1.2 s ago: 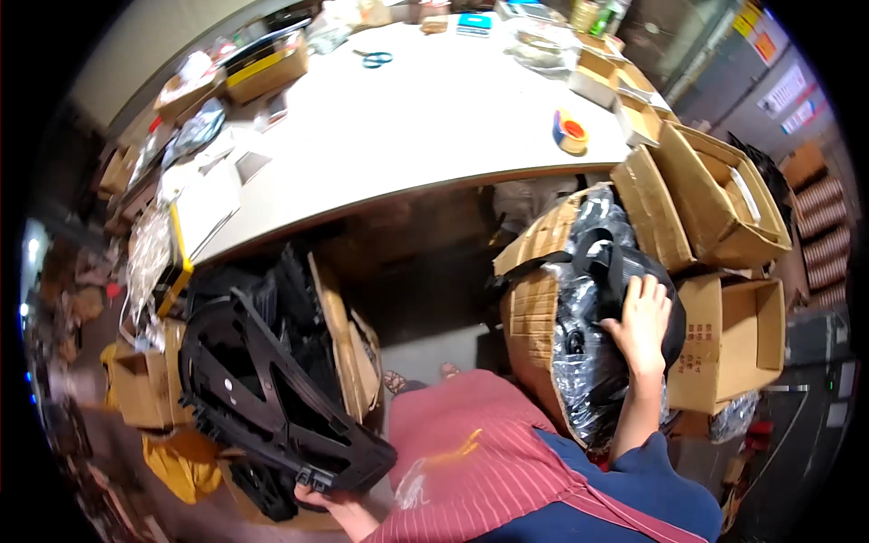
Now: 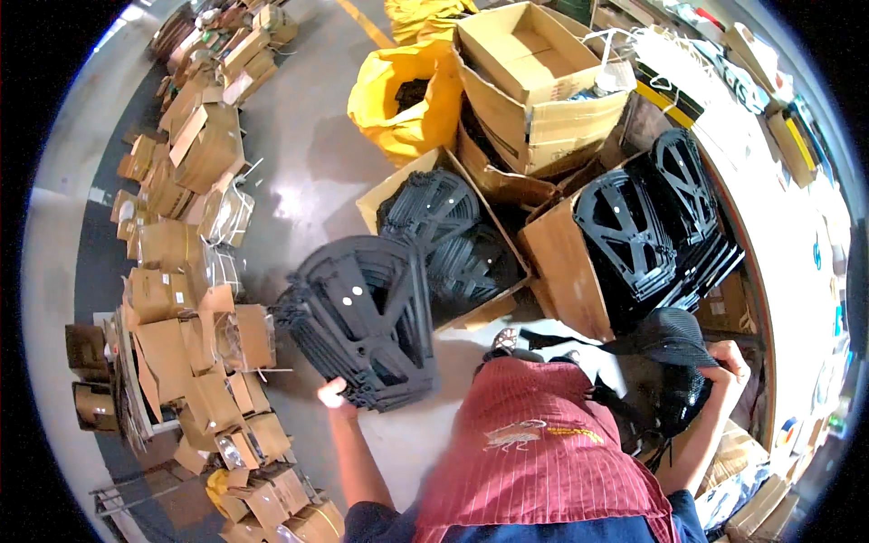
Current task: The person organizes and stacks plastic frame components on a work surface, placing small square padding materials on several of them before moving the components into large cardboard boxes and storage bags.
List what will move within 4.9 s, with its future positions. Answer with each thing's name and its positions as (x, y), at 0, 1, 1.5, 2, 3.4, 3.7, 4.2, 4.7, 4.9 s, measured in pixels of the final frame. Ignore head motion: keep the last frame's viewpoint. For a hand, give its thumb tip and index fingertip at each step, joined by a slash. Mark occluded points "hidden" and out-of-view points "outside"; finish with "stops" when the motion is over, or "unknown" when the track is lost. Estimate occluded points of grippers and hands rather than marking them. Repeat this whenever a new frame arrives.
stack of black plastic frames: (364, 320) (458, 262) (450, 258) (441, 230) (418, 209) (425, 223) (421, 221) (414, 223) (409, 217)
black cap with straps: (665, 353) (671, 324) (669, 321) (688, 313) (643, 303) (651, 315) (652, 327) (648, 316) (649, 312)
left hand: (339, 379)/(335, 351) (475, 307)/(481, 298) (480, 287)/(478, 285) (468, 255)/(465, 252) (419, 210)/(391, 178) (449, 242)/(413, 201) (438, 240)/(408, 204) (432, 246)/(398, 210) (423, 237)/(395, 206)
right hand: (704, 377)/(712, 361) (705, 342)/(704, 325) (709, 330)/(708, 316) (718, 322)/(715, 308) (680, 306)/(674, 295) (687, 321)/(683, 310) (687, 336)/(688, 323) (677, 332)/(677, 309) (674, 336)/(682, 312)

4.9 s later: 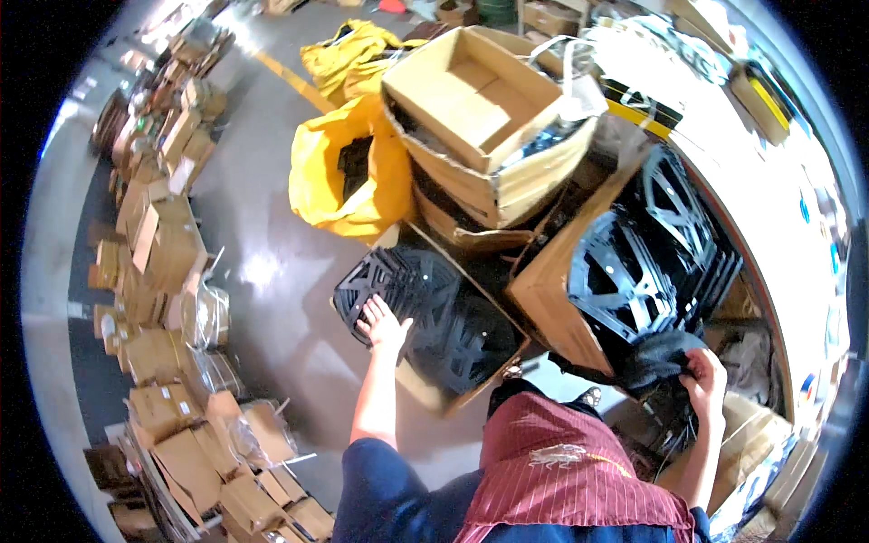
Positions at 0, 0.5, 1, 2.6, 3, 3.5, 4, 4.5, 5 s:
black cap with straps: (660, 362) (752, 448) (769, 510) (757, 504) (746, 510) (510, 525) (408, 466) (350, 389) (388, 427)
left hand: (411, 322)/(373, 298) (540, 428)/(539, 424) (771, 467)/(783, 449) unknown
right hand: (687, 381)/(692, 356) (746, 476)/(760, 468) (768, 497)/(776, 492) (746, 508)/(756, 512) (739, 526)/(753, 516) (537, 530)/(537, 517) (414, 464)/(408, 451) (361, 401)/(367, 383) (374, 450)/(392, 448)

